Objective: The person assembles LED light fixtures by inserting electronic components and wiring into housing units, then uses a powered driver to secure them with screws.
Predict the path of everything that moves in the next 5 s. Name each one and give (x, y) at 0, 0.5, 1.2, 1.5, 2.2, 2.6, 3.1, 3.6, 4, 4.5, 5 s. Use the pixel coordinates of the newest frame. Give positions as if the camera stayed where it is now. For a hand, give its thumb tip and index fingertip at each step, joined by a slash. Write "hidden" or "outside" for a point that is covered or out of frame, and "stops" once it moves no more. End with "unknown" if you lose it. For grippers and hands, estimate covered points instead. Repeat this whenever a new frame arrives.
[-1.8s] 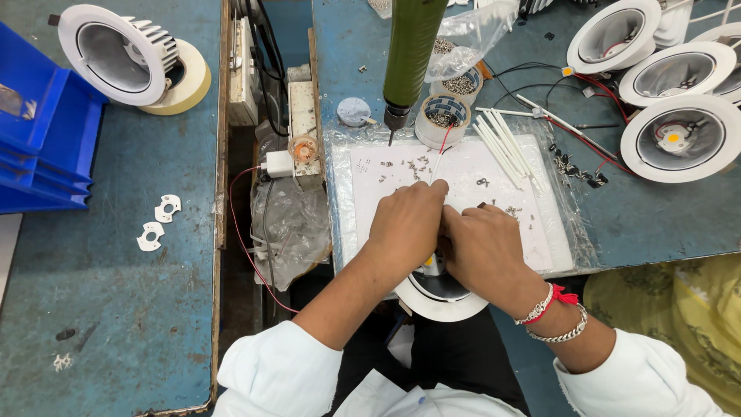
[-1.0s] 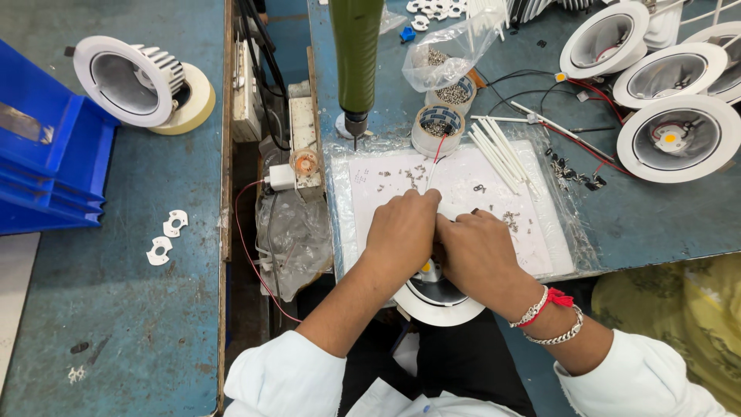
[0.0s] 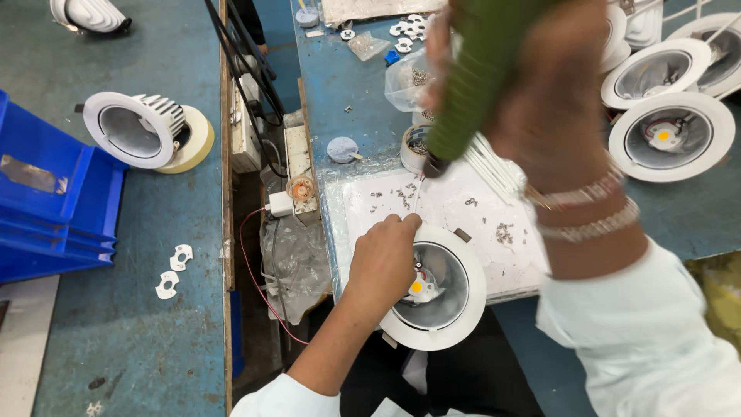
green electric screwdriver: (486, 64) (511, 188) (501, 196) (503, 198) (536, 153) (565, 117) (548, 127) (517, 161) (507, 182) (487, 199) (474, 209)
left hand: (399, 254)/(413, 228) (402, 256)/(411, 233) (404, 258)/(413, 228) (402, 258)/(411, 230) (402, 260)/(411, 230) (434, 271)/(432, 242) (436, 262)/(423, 255) (414, 263)/(427, 218) (404, 259)/(407, 224) (405, 260)/(407, 227) (403, 259)/(404, 231)
right hand: (524, 65)/(466, 31) (546, 224)/(450, 182) (526, 225)/(439, 182) (542, 225)/(446, 185) (582, 192)/(464, 147) (628, 163)/(485, 121) (622, 174)/(471, 128) (579, 194)/(458, 157) (545, 205)/(447, 166) (523, 219)/(435, 181) (511, 226)/(425, 197)

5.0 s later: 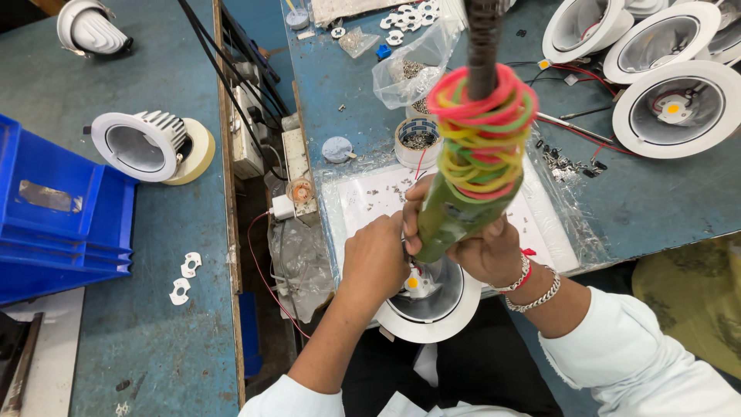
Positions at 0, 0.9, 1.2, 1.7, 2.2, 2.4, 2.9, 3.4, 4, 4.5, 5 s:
white downlight with yellow LED and wires: (425, 285) (426, 286) (427, 288) (427, 287) (424, 288) (426, 287) (427, 290) (417, 291) (423, 290) (500, 268) (459, 297)
green electric screwdriver: (463, 203) (513, 208) (492, 203) (489, 211) (492, 202) (499, 205) (504, 219) (369, 45) (326, 68) stops
left hand: (404, 256)/(403, 228) (400, 261)/(395, 237) (397, 260)/(398, 235) (393, 262)/(394, 241) (393, 260)/(393, 238) (394, 257)/(393, 238) (395, 259)/(393, 241) (401, 265)/(394, 244) (423, 315)/(407, 273) (437, 309)/(380, 248) (437, 318)/(409, 267)
right hand: (496, 221)/(411, 195) (537, 230)/(435, 187) (520, 226)/(427, 188) (526, 234)/(431, 209) (521, 223)/(429, 191) (524, 229)/(433, 193) (535, 249)/(437, 211) (474, 205)/(474, 105) (460, 282)/(442, 261) (537, 278)/(526, 235) (488, 331)/(477, 259)

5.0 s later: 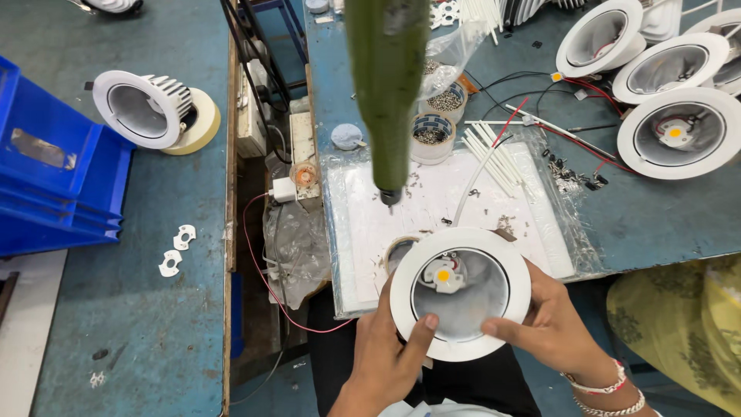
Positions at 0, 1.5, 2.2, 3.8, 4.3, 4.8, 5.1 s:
white downlight with yellow LED and wires: (460, 294) outside outside hidden hidden hidden hidden
white downlight housing without LED: (140, 109) hidden hidden (5, 108) (65, 113) outside hidden
left hand: (437, 312)/(414, 260) (422, 301)/(384, 220) (381, 253)/(385, 232) (165, 110)/(104, 107) (142, 108)/(152, 114) (85, 113)/(89, 119) (148, 227)/(141, 226)
right hand: (484, 331)/(480, 260) outside outside unknown

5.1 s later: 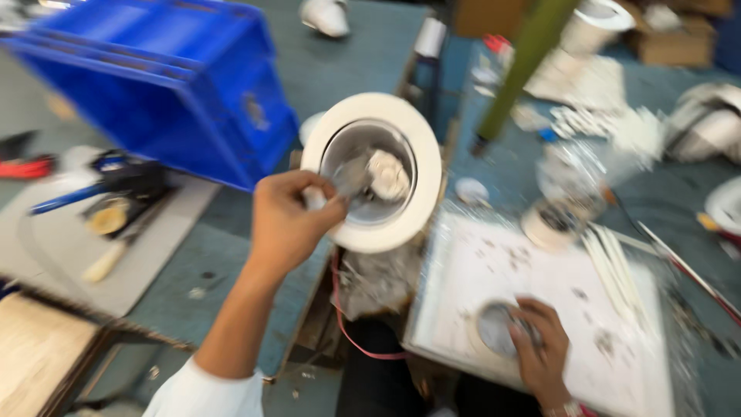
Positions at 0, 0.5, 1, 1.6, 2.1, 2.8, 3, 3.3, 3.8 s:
white downlight housing without LED: (370, 173) (531, 337) (538, 327) (530, 336) (520, 327) (522, 332) stops
left hand: (341, 202)/(334, 199) (503, 333)/(493, 328) (526, 325)/(513, 267) (485, 323)/(500, 287) (480, 300)/(500, 288) (492, 325)/(502, 287) (492, 329)/(505, 290) stops
right hand: (513, 328)/(515, 310) (590, 353)/(554, 314) (570, 353)/(548, 330) (585, 394)/(561, 348) (542, 382)/(540, 338) (529, 329)/(519, 305) (529, 336)/(511, 306) (531, 344)/(510, 308) (529, 343)/(514, 312)

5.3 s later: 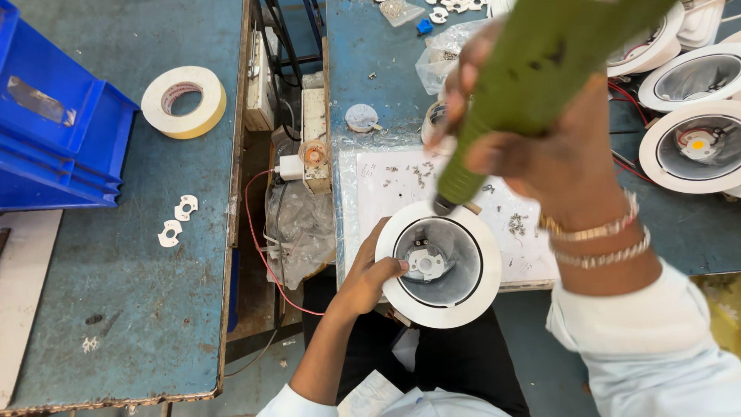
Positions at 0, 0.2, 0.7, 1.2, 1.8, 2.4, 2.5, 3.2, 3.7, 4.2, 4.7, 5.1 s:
green electric screwdriver: (533, 75) (559, 127) (539, 172) (540, 169) (523, 178) (506, 187) (522, 178) (572, 189) (554, 196) (566, 193) (559, 172) (576, 144)
left hand: (400, 269)/(411, 224) (399, 269)/(410, 224) (399, 267)/(413, 224) (400, 268)/(413, 224) (400, 271)/(414, 227) (418, 260)/(415, 201) (419, 253)/(429, 219) (413, 243)/(416, 238) (411, 242)/(414, 238) (411, 245)/(414, 242) (424, 247)/(424, 240) (430, 246)/(437, 235)
right hand: (449, 161)/(462, 63) (577, 201)/(482, 121) (559, 211)/(460, 171) (558, 213)/(462, 170) (550, 220)/(453, 180) (544, 231)/(455, 179) (568, 227)/(465, 176) (625, 236)/(509, 178) (600, 237)/(496, 180) (604, 239)/(501, 181) (630, 220)/(504, 158) (659, 199)/(510, 138)

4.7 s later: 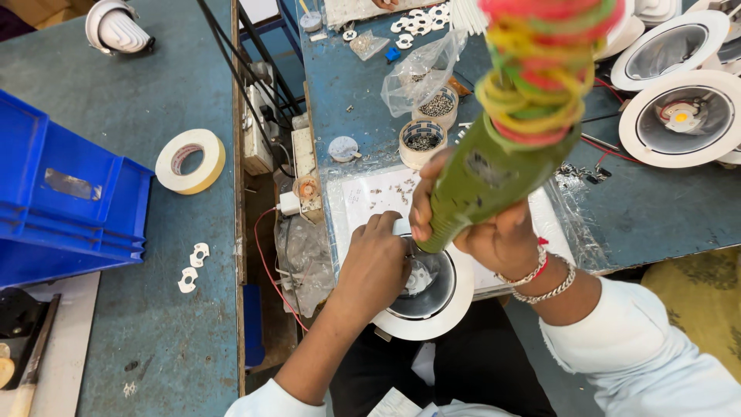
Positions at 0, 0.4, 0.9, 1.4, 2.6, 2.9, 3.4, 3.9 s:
green electric screwdriver: (492, 174) (499, 146) (493, 153) (502, 154) (519, 140) (474, 64) (292, 74) (292, 74)
left hand: (402, 264)/(401, 256) (404, 262)/(410, 250) (406, 262)/(410, 253) (411, 257)/(412, 250) (410, 254)/(407, 251) (412, 256)/(409, 251) (406, 243)/(404, 232) (409, 242)/(409, 234)
right hand: (525, 213)/(428, 174) (539, 191)/(425, 156) (529, 198)/(424, 160) (538, 199)/(429, 162) (547, 192)/(434, 157) (508, 108)/(449, 67) (407, 246)/(404, 224) (421, 240)/(414, 232)

